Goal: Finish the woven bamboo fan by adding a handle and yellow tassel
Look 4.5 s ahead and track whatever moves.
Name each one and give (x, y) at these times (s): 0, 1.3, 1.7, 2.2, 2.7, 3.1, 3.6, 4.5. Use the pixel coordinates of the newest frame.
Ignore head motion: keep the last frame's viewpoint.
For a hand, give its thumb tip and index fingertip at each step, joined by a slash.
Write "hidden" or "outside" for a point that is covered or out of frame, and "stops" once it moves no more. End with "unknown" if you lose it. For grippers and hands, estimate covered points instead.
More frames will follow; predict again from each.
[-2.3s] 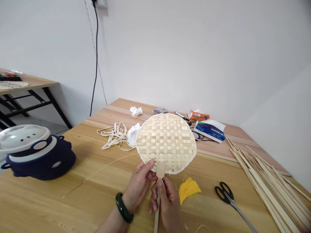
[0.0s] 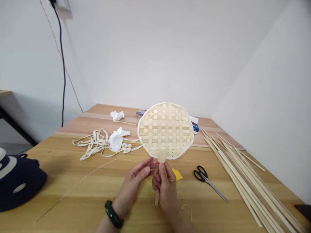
woven bamboo fan with handle: (166, 133) (130, 146) (129, 143) (128, 143) (132, 146) (147, 138) (144, 140) (147, 138)
left hand: (150, 167)/(153, 160) (138, 160)/(139, 160) (140, 160)/(142, 155) (141, 162)/(143, 159) (141, 159)/(139, 169) (143, 159)/(145, 163) (144, 159)/(142, 171) (133, 155)/(138, 163)
right hand: (161, 164)/(157, 173) (142, 170)/(145, 182) (146, 170)/(149, 181) (147, 169)/(149, 179) (147, 167)/(148, 178) (151, 166)/(149, 177) (147, 170)/(146, 181) (146, 172)/(144, 181)

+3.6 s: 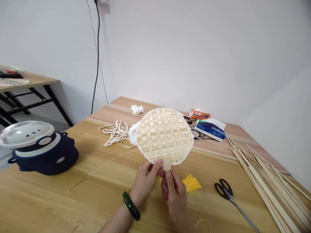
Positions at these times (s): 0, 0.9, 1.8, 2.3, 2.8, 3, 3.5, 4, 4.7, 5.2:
woven bamboo fan with handle: (165, 138) (168, 137) (171, 137) (152, 138) (150, 137) (151, 138) (152, 138) (183, 133) (189, 130) (183, 128)
left hand: (164, 159)/(160, 171) (152, 152)/(156, 162) (165, 161)/(163, 167) (147, 148)/(143, 140) (148, 149)/(140, 138) (149, 150)/(141, 137) (146, 146)/(148, 142) (171, 172)/(172, 161) (176, 175)/(175, 157) (174, 173)/(172, 158)
right hand: (166, 172)/(162, 182) (165, 173)/(160, 181) (167, 172)/(164, 183) (155, 178)/(150, 182) (155, 180)/(151, 189) (154, 179)/(152, 189) (156, 176)/(152, 184) (175, 170)/(167, 175) (175, 168)/(168, 169) (173, 166)/(165, 165)

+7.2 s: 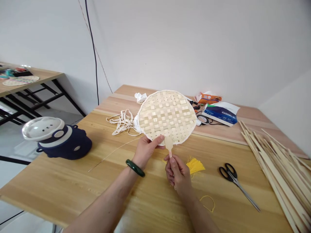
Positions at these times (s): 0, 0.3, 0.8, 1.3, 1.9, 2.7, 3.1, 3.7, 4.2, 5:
woven bamboo fan with handle: (167, 119) (167, 119) (162, 119) (180, 113) (195, 137) (203, 157) (202, 165) (183, 185) (189, 206) (186, 202)
left hand: (166, 136)/(164, 136) (166, 137)/(165, 136) (167, 140)/(164, 142) (172, 144)/(171, 143) (180, 168)/(181, 173) (176, 193)/(172, 207) (174, 192)/(174, 210) (170, 219)/(163, 227) outside outside
right hand: (171, 157)/(165, 161) (171, 157)/(165, 162) (172, 157)/(167, 162) (173, 156)/(165, 156) (190, 156)/(188, 157) (182, 178)/(185, 188) (181, 183)/(182, 196) (181, 226)/(177, 230) outside outside

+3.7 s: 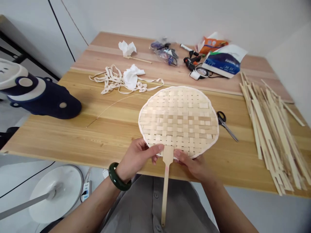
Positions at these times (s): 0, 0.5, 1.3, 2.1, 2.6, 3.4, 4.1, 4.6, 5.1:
woven bamboo fan with handle: (178, 124) (183, 137) (179, 137) (181, 131) (178, 93) (163, 50) (146, 74) (151, 79) (166, 82)
yellow tassel with cord: (190, 112) (190, 112) (190, 112) (190, 112) (190, 112) (190, 112) (186, 118) (199, 126) (211, 142)
left hand: (166, 146)/(160, 153) (169, 163)/(161, 171) (169, 162)/(160, 170) (170, 153)/(164, 160) (176, 122)/(172, 122) (172, 103)/(168, 105) (164, 115)/(161, 115) (168, 116)/(165, 117) (177, 122)/(174, 122)
right hand: (174, 150)/(172, 155) (178, 167)/(175, 174) (176, 165)/(175, 172) (178, 157)/(180, 167) (172, 140)/(165, 135) (175, 119)/(172, 122) (192, 140)/(189, 139) (224, 136)/(223, 135) (234, 144)/(236, 142)

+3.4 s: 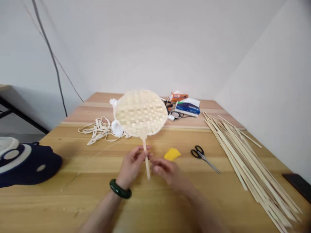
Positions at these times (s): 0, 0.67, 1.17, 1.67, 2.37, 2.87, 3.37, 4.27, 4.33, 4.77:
woven bamboo fan with handle: (141, 115) (130, 130) (134, 133) (146, 133) (132, 142) (129, 143) (124, 150) (122, 158) stops
yellow tassel with cord: (172, 155) (170, 159) (179, 168) (190, 185) (167, 189) (173, 185) (178, 184) (175, 181) (178, 181) (177, 183)
left hand: (152, 152)/(150, 151) (147, 163)/(145, 162) (150, 164)/(149, 163) (159, 168)/(158, 167) (162, 174)/(158, 173) (159, 175)/(155, 174) (153, 167)/(149, 165) (156, 169)/(157, 170) (160, 175)/(163, 182) (160, 189)/(169, 177)
right hand: (157, 166)/(156, 167) (179, 183)/(176, 182) (200, 177)/(199, 175) (207, 184)/(209, 182) (158, 170)/(160, 175) (164, 175)/(166, 179) (200, 180)/(194, 170) (172, 189)/(168, 181) (171, 190)/(167, 182) (169, 193)/(163, 184)

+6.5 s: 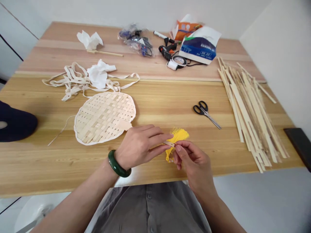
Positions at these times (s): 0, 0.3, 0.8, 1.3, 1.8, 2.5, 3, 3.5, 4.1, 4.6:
woven bamboo fan with handle: (105, 118) (106, 120) (104, 119) (100, 120) (98, 121) stops
left hand: (169, 147)/(173, 139) (170, 145)/(172, 143) (171, 139)/(178, 137) (166, 145)/(177, 141) (163, 144)/(172, 139) (167, 144)/(163, 148) (164, 142)/(159, 151) (162, 143)/(158, 150) (158, 144)/(153, 153) (160, 146)/(156, 151)
right hand: (177, 145)/(174, 147) (178, 146)/(175, 148) (175, 152)/(169, 150) (168, 152)/(162, 140) (181, 141)/(174, 144) (170, 143)/(166, 143) (165, 152)/(163, 144) (168, 152)/(163, 143) (167, 152)/(160, 137) (164, 151)/(161, 153)

